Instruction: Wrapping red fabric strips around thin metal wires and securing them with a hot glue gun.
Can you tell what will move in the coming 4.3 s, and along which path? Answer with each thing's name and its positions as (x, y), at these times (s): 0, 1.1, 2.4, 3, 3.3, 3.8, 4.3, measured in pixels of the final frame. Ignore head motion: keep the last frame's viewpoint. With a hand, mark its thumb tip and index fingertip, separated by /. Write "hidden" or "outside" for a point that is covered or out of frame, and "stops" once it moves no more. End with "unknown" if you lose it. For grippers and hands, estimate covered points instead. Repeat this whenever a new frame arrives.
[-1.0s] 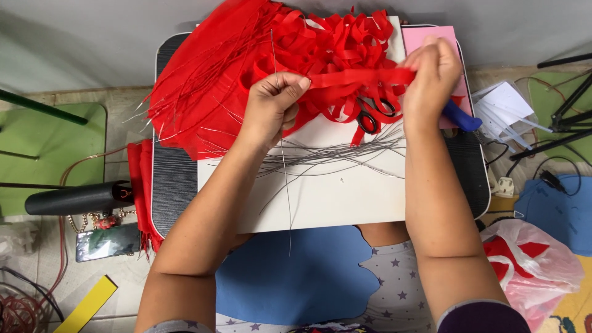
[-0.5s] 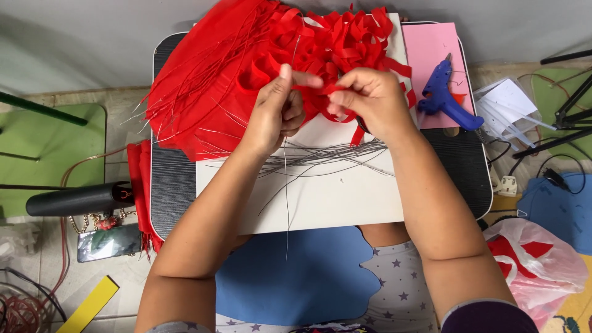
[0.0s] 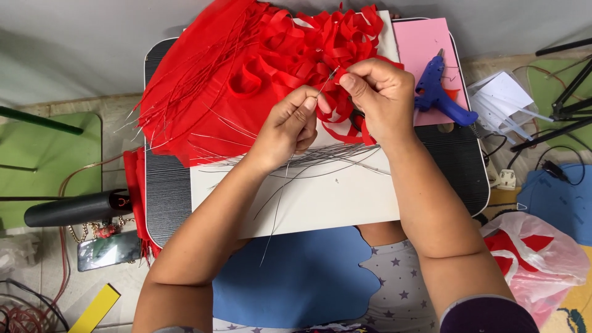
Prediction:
thin metal wire: (290, 161) (289, 168) (287, 177) (268, 194) (315, 195) (329, 179) (333, 180)
red fabric strip: (357, 122) (351, 128) (346, 133) (339, 136) (355, 130) (353, 134) (352, 136)
left hand: (312, 99)/(325, 112) (323, 112)/(329, 130) (324, 112)/(331, 125) (319, 105)/(327, 115) (329, 115)/(340, 121) (329, 119)/(330, 116) (329, 120)/(329, 117)
right hand: (342, 76)/(345, 84) (350, 65)/(338, 85) (331, 91)/(337, 95) (327, 94)/(323, 98) (342, 83)/(340, 94) (322, 101)/(325, 97) (335, 84)/(323, 73)

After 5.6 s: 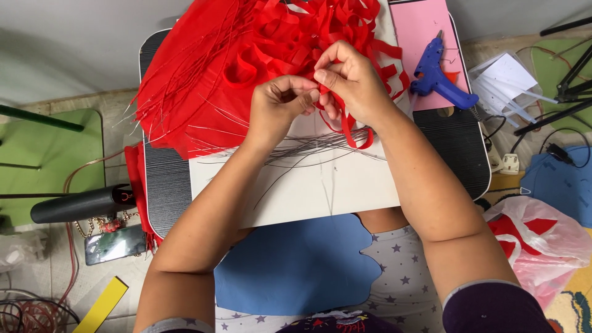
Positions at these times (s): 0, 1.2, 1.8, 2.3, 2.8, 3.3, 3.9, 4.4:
thin metal wire: (326, 166) (343, 53) (362, 64) (357, 54) (371, 62) (362, 59) stops
red fabric strip: (347, 125) (328, 59) (338, 69) (327, 83) (339, 85) (325, 72) (321, 76) (322, 76)
left hand: (317, 92)/(317, 88) (212, 31)/(240, 55) (287, 70)/(286, 59) (283, 66)/(284, 62) (293, 73)/(298, 72) (282, 66)/(282, 73) (280, 68)/(280, 67) (286, 80)/(280, 81)
right hand: (316, 72)/(320, 72) (366, 60)/(360, 66) (347, 38)/(364, 58) (333, 85)/(322, 38) (361, 48)/(353, 12) (337, 56)/(345, 69) (336, 65)/(349, 75) (336, 65)/(341, 70)

